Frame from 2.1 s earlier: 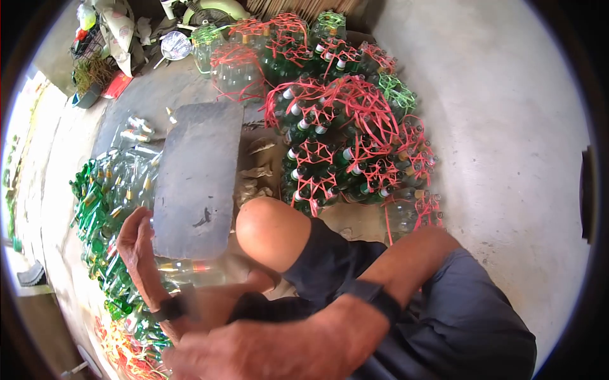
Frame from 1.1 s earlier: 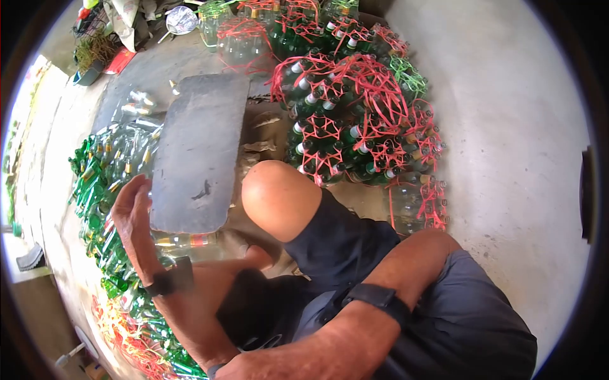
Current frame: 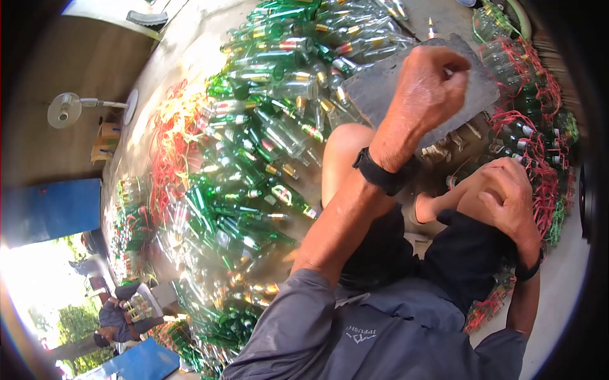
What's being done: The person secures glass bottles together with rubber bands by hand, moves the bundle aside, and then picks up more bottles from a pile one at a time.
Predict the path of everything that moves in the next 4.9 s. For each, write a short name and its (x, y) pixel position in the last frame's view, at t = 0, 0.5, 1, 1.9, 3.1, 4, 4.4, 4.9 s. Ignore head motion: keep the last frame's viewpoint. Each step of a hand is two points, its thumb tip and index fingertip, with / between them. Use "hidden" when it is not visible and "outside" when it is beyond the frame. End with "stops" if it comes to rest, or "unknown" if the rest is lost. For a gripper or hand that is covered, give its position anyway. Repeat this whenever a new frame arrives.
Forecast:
plain green glass bottle: (255, 226) (255, 226) (255, 226) (249, 230) (249, 237) (364, 90) (422, 57) (435, 54)
left hand: (461, 74)/(461, 67) (303, 194)/(308, 186) (284, 244)/(282, 243) (292, 234)/(290, 237) (269, 253)/(277, 256) (311, 118)/(308, 130) (415, 34)/(397, 37) (444, 29)/(431, 24)
right hand: (488, 195)/(491, 175) (493, 193)/(493, 174) (496, 188)/(495, 172) (492, 186)/(491, 172) (472, 199)/(476, 182) (476, 209)/(487, 194) (473, 217)/(487, 197) (475, 218)/(487, 197)

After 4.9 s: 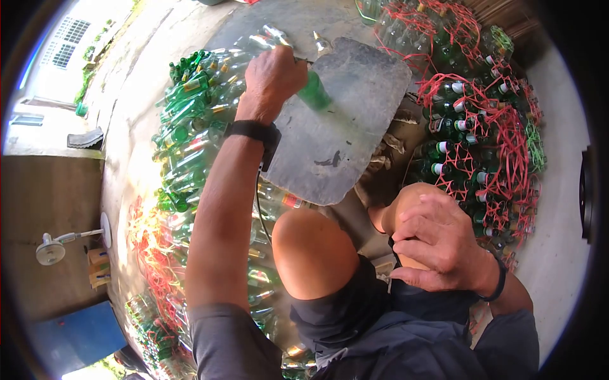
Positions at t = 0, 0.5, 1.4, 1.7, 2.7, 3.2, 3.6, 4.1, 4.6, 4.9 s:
plain green glass bottle: (312, 90) (311, 81) (316, 75) stops
green bottle with white labels: (262, 277) (262, 277) (262, 277) (262, 277) (270, 271) (264, 279) (266, 284) (252, 280) (248, 224) (269, 193)
left hand: (299, 63)/(288, 65) (314, 50)/(293, 48) (266, 180)/(268, 178) (271, 276)/(272, 275) (298, 273)/(299, 275) (286, 289)/(292, 291) (263, 307)/(266, 310) (233, 298)/(231, 301) (223, 234)/(214, 238) (250, 208)/(236, 213)
right hand: (400, 275)/(406, 250) (399, 276)/(406, 250) (404, 268)/(409, 251) (408, 250)/(407, 238) (405, 235)/(404, 225) (414, 230)/(410, 221) (407, 248)/(405, 238) (407, 257)/(401, 237) (288, 239)/(257, 203) (269, 215)/(244, 193)

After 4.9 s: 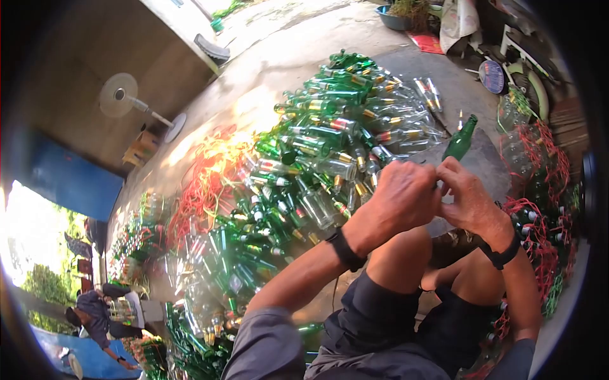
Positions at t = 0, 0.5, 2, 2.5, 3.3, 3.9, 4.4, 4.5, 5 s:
green bottle with white labels: (438, 190) (447, 187) (473, 164) stops
plain green glass bottle: (308, 325) (308, 325) (308, 325) (308, 325) (312, 334) (315, 321) (295, 279) (292, 266) (366, 173)
left hand: (436, 188)/(422, 185) (429, 172)/(423, 162) (299, 244)/(300, 242) (300, 288)/(301, 288) (312, 330)/(308, 336) (319, 319)/(310, 323) (297, 278)/(282, 269) (286, 264)/(275, 254) (337, 169)/(338, 162)
right hand: (434, 202)/(431, 178) (452, 170)/(466, 166) (481, 152)/(485, 157) (478, 162)/(484, 156) (485, 180)/(491, 173) (493, 176)/(493, 173) (487, 176)/(490, 172) (489, 167)/(490, 162) (442, 183)/(439, 161)

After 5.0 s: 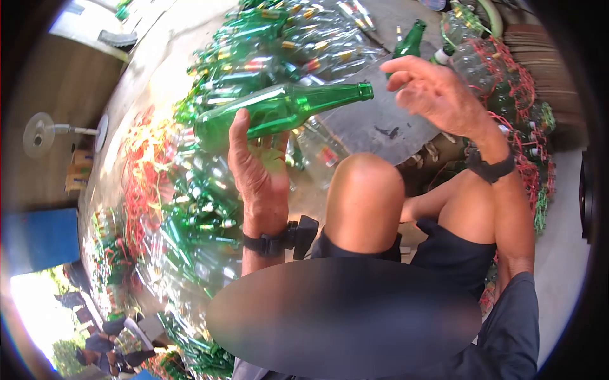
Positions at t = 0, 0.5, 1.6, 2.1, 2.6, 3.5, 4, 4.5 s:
plain green glass bottle: (279, 109) (413, 54) (447, 97) (448, 95) (446, 95) (454, 89) stops
left hand: (240, 115)/(246, 106) (362, 57)/(371, 71) (284, 186)/(288, 182) (288, 195)/(290, 191) (291, 219)/(291, 218) (240, 244)/(244, 249) (232, 236)/(234, 239) (226, 243)/(230, 244)
right hand: (399, 99)/(386, 72) (466, 44)/(461, 46) (459, 73)/(468, 74) (459, 71)/(470, 72) (460, 69)/(467, 75) (471, 105)/(476, 102) (469, 108)/(474, 108) (469, 103)/(474, 105)

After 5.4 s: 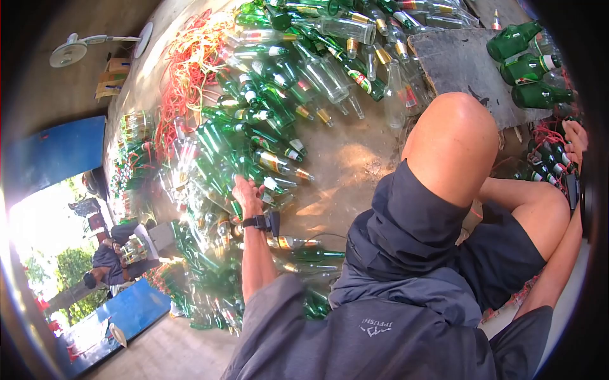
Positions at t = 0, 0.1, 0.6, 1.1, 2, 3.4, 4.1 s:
plain green glass bottle: (238, 166) (240, 170) (277, 160) (409, 75) (510, 49) (497, 51) (498, 45)
left hand: (237, 174)/(250, 178) (236, 179)/(250, 183) (255, 193)/(262, 201) (370, 72)/(353, 87) (491, 44)/(472, 40) (357, 165)/(355, 172) (287, 156)/(289, 162)

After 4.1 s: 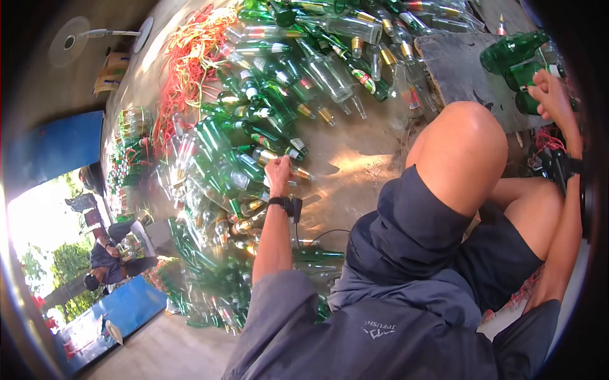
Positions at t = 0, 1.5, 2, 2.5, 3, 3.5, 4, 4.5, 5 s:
green bottle with white labels: (226, 126) (231, 117) (262, 137) (319, 125) (484, 80) (524, 97) (532, 91) (529, 83) (519, 80)
left hand: (288, 155)/(290, 161) (255, 129)/(258, 130) (255, 158)/(262, 158) (289, 177)/(299, 188) (457, 69)/(433, 87) (532, 77)/(511, 69) (473, 80)/(460, 85) (390, 141)/(387, 147) (363, 174)/(364, 181)
right hand: (533, 86)/(535, 80) (544, 111)/(548, 113) (546, 115)/(548, 114) (550, 117)/(554, 120) (532, 101)/(535, 84) (513, 87)/(516, 74) (535, 88)/(540, 79) (538, 78)/(541, 73) (537, 72)/(537, 65)

